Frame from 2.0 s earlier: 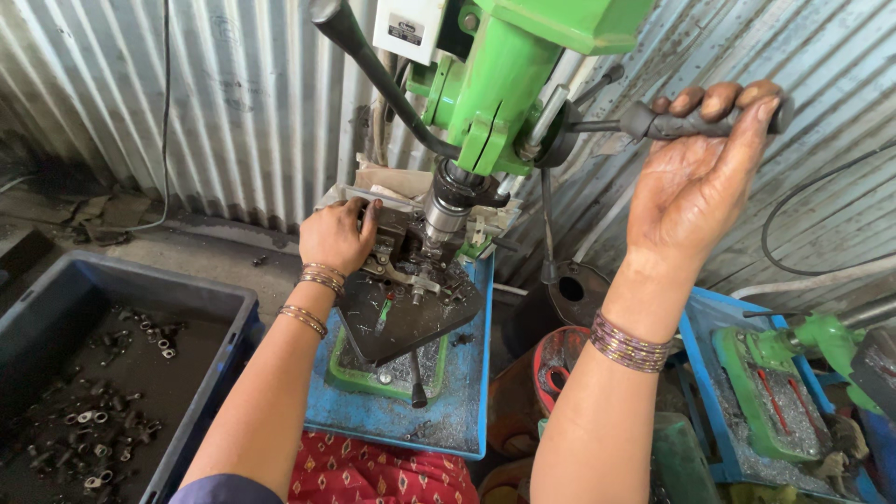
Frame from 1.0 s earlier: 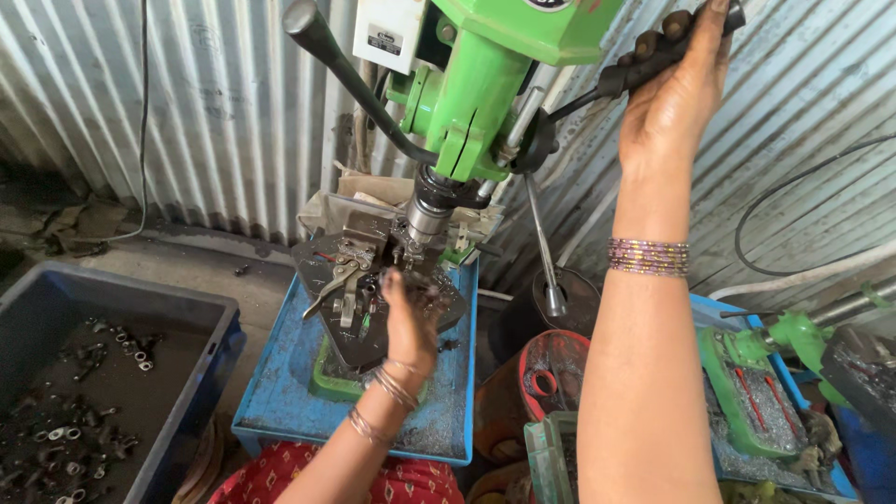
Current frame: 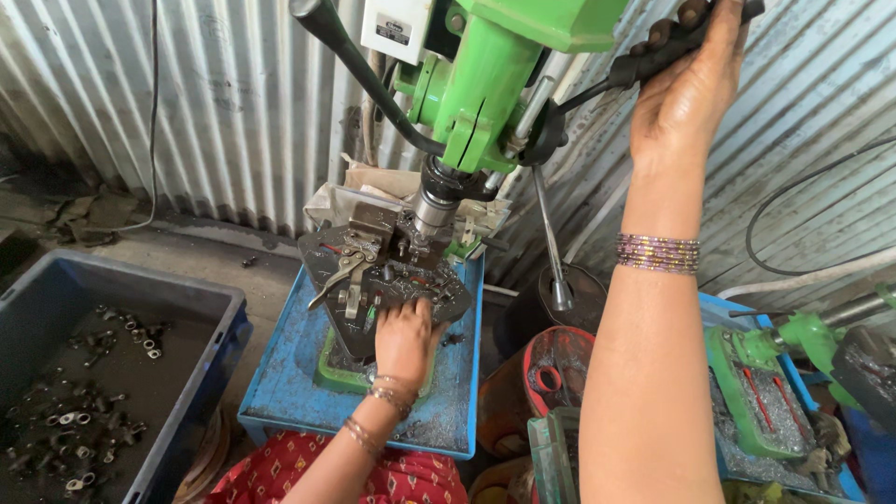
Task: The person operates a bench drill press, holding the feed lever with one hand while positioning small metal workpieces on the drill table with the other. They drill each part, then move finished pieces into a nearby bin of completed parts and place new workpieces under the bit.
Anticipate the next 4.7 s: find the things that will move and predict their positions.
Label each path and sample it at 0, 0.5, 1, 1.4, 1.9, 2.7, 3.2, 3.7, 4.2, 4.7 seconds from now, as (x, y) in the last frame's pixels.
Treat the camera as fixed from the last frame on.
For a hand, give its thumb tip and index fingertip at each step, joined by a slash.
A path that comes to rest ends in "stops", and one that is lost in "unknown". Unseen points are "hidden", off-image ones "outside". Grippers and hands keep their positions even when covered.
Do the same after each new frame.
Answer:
drill press feed lever with black grip: (655, 60) (656, 60) (654, 61) (654, 59) (659, 80) (658, 87) (657, 90) (659, 93) stops
metal toggle clamp: (346, 276) (346, 276) (346, 276) (357, 255) (378, 265) stops
small dark metal workpiece: (412, 302) (431, 304) (411, 266) (418, 255) stops
left hand: (442, 324)/(423, 311) (437, 305)/(438, 289) (408, 259)/(405, 256) (362, 233)/(350, 213) (372, 205)/(357, 198) stops
right hand: outside/(714, 0) outside outside/(712, 0) outside/(713, 4) (730, 37)/(720, 34) (715, 54)/(717, 51) (712, 61)/(716, 58) (714, 66)/(720, 62) (713, 72)/(722, 66) (707, 79)/(718, 70)

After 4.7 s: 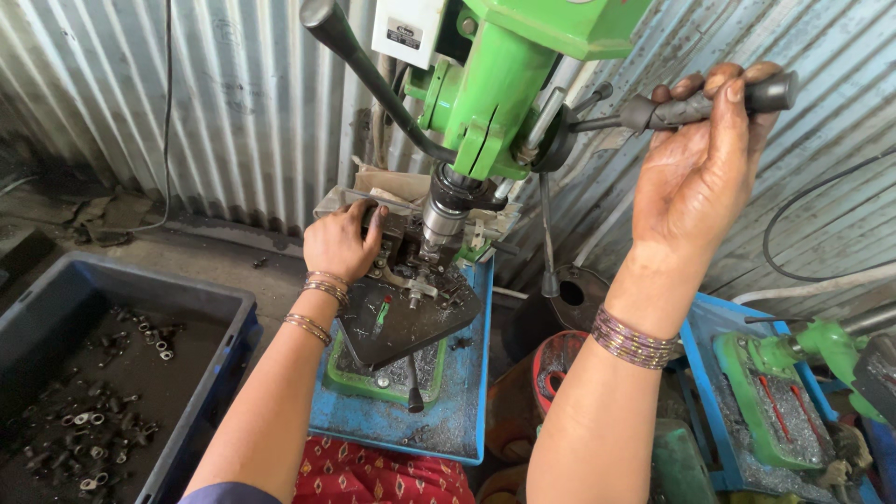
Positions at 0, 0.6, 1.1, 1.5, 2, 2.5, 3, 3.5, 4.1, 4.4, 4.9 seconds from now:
drill press feed lever with black grip: (679, 112) (676, 119) (672, 125) (669, 142) (676, 71) stops
metal toggle clamp: (389, 273) (390, 273) (390, 273) (386, 274) (354, 284) stops
small dark metal workpiece: (427, 266) (427, 266) (427, 266) (427, 266) (423, 273) (521, 379) hidden hidden hidden hidden hidden
small dark metal workpiece: hidden hidden hidden hidden hidden hidden hidden (383, 308) (417, 296) (426, 301) (421, 288)
left hand: (382, 210)/(367, 210) (382, 210)/(367, 209) (383, 211)/(370, 209) (374, 219)/(342, 201) (393, 266)/(411, 257) (529, 375)/(523, 352) (425, 307)/(406, 282) (423, 312)/(396, 298) (433, 288)/(427, 275) (436, 296)/(430, 282) (435, 308)/(439, 292)
right hand: (735, 92)/(746, 82) (728, 103)/(741, 93) (715, 119)/(736, 106) (700, 133)/(728, 126) (720, 17)/(736, 7) stops

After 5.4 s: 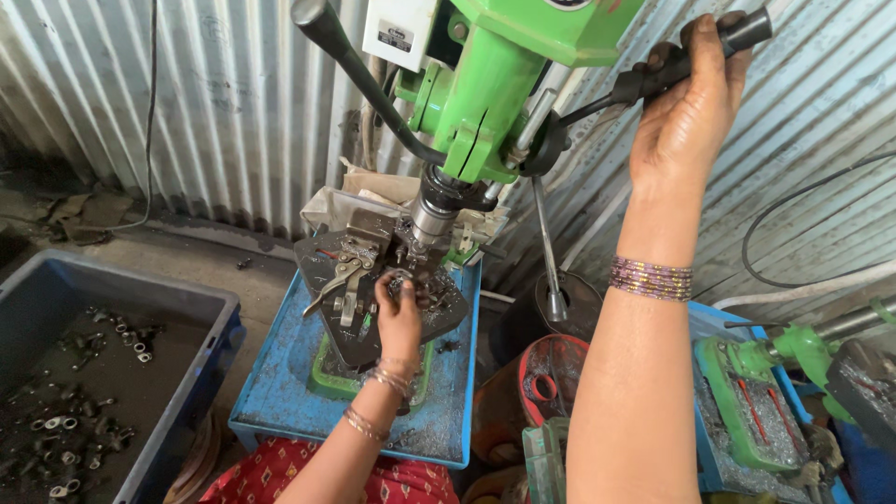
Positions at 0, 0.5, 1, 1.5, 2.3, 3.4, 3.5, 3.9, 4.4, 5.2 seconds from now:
drill press feed lever with black grip: (661, 77) (662, 77) (661, 80) (656, 99) (656, 105) (655, 107) (655, 106) (659, 107) (658, 111) (646, 144)
metal toggle clamp: (342, 281) (342, 281) (372, 277) (373, 271) stops
small dark metal workpiece: (396, 284) (408, 271) (409, 262) stops
left hand: (412, 283)/(402, 270) (412, 273)/(407, 272) (356, 214)/(335, 191) (372, 210)/(353, 208) (367, 207)/(353, 208) (365, 203)/(354, 204) stops
right hand: (709, 25)/(720, 22) (710, 24)/(724, 14) (709, 29)/(726, 18) (703, 66)/(726, 52) (698, 80)/(723, 70) (695, 89)/(721, 75) (694, 89)/(720, 75) (696, 93)/(724, 80) (694, 99)/(725, 81) (684, 134)/(702, 128)

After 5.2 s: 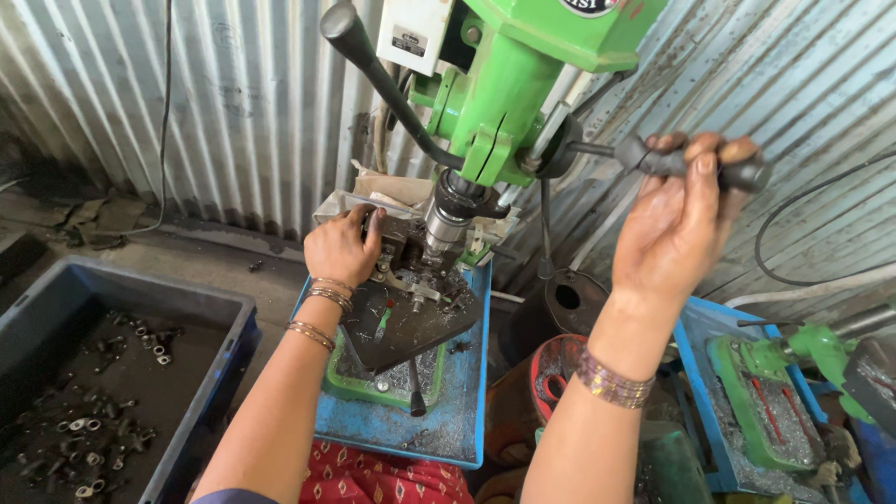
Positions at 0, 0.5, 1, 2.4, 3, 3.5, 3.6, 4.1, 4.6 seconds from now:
drill press feed lever with black grip: (669, 164) (673, 78) (672, 72) (674, 78) (674, 79) (678, 83) (677, 85) (676, 100) (676, 107)
metal toggle clamp: (389, 277) (345, 296) (357, 289) (357, 289) (357, 289) (375, 300) (382, 285) stops
small dark metal workpiece: (427, 272) (427, 272) (443, 313) hidden hidden hidden hidden hidden hidden
small dark metal workpiece: hidden hidden hidden (411, 294) (422, 277) stops
left hand: (381, 211)/(370, 212) (399, 283)/(394, 261) (435, 308)/(453, 308) (418, 291)/(419, 288) (422, 273)/(420, 268) (352, 240)/(336, 220) (360, 222)/(343, 200) (373, 217)/(353, 221) (370, 219)/(355, 222)
right hand: (708, 155)/(726, 149) (765, 21)/(734, 21) (796, 12)/(727, 25) (778, 26)/(723, 28) (777, 30)/(719, 36) (793, 32)/(731, 37) (805, 32)/(734, 40) (808, 23)/(749, 73) (816, 40)/(769, 68)

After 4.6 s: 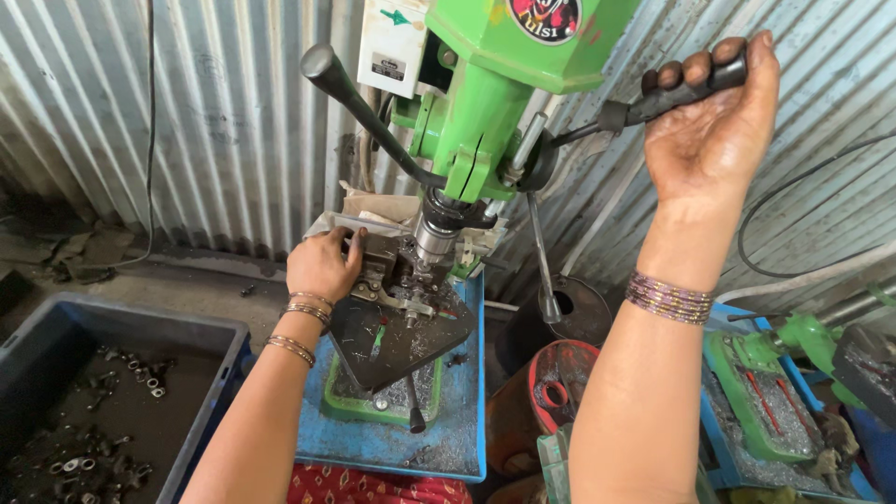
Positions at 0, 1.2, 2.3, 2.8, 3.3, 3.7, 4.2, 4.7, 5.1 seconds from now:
drill press feed lever with black grip: (648, 106) (649, 116) (648, 126) (646, 131) (650, 135) (647, 146) (651, 109) (649, 92) (648, 95)
metal toggle clamp: (379, 295) (381, 293) (383, 291) (384, 291) (382, 293) (382, 293) (363, 301) (352, 309) (352, 309)
left hand: (362, 233)/(347, 238) (365, 229)/(350, 236) (365, 228)/(351, 235) (365, 227)/(355, 235) (363, 228)/(352, 236) (364, 229)/(350, 240) (364, 282)/(337, 256) (403, 294)/(427, 291) (494, 342)/(474, 316)
right hand: (770, 37)/(731, 65) (772, 65)/(721, 88) (772, 85)/(718, 108) (770, 96)/(715, 118) (774, 105)/(721, 122) (766, 127)/(714, 147) (769, 48)/(720, 72) (764, 14)/(714, 40) (763, 19)/(710, 45)

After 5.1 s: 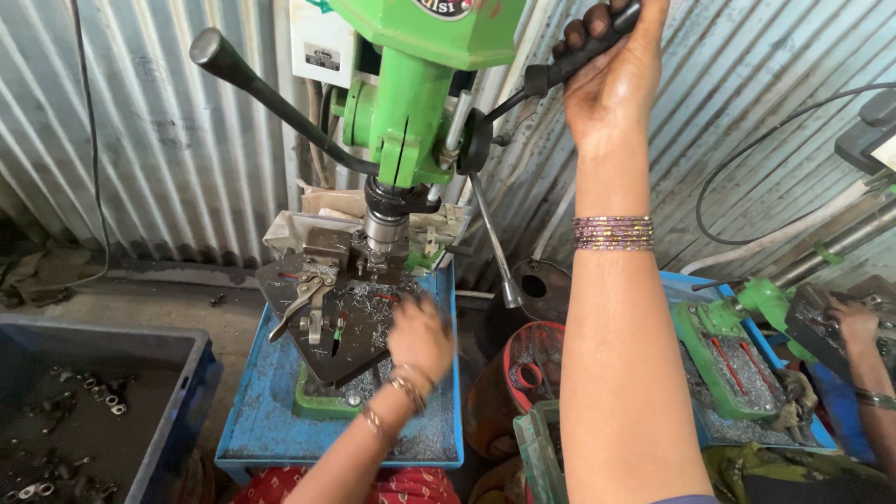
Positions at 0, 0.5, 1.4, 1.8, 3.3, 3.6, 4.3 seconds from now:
drill press feed lever with black grip: (567, 67) (568, 66) (569, 67) (569, 66) (570, 91) (570, 93) (568, 101)
metal toggle clamp: (305, 302) (305, 302) (305, 302) (331, 293) (337, 289) stops
small dark metal workpiece: hidden (393, 289) (378, 280) stops
left hand: (453, 324)/(432, 300) (410, 308)/(412, 293) (379, 283)/(398, 283) (307, 242)/(279, 225) (323, 235)/(305, 226) stops
right hand: outside/(618, 14) outside/(620, 14) outside/(625, 11) outside/(627, 12) (680, 38)/(633, 63) (677, 46)/(633, 68) (678, 56)/(631, 83)

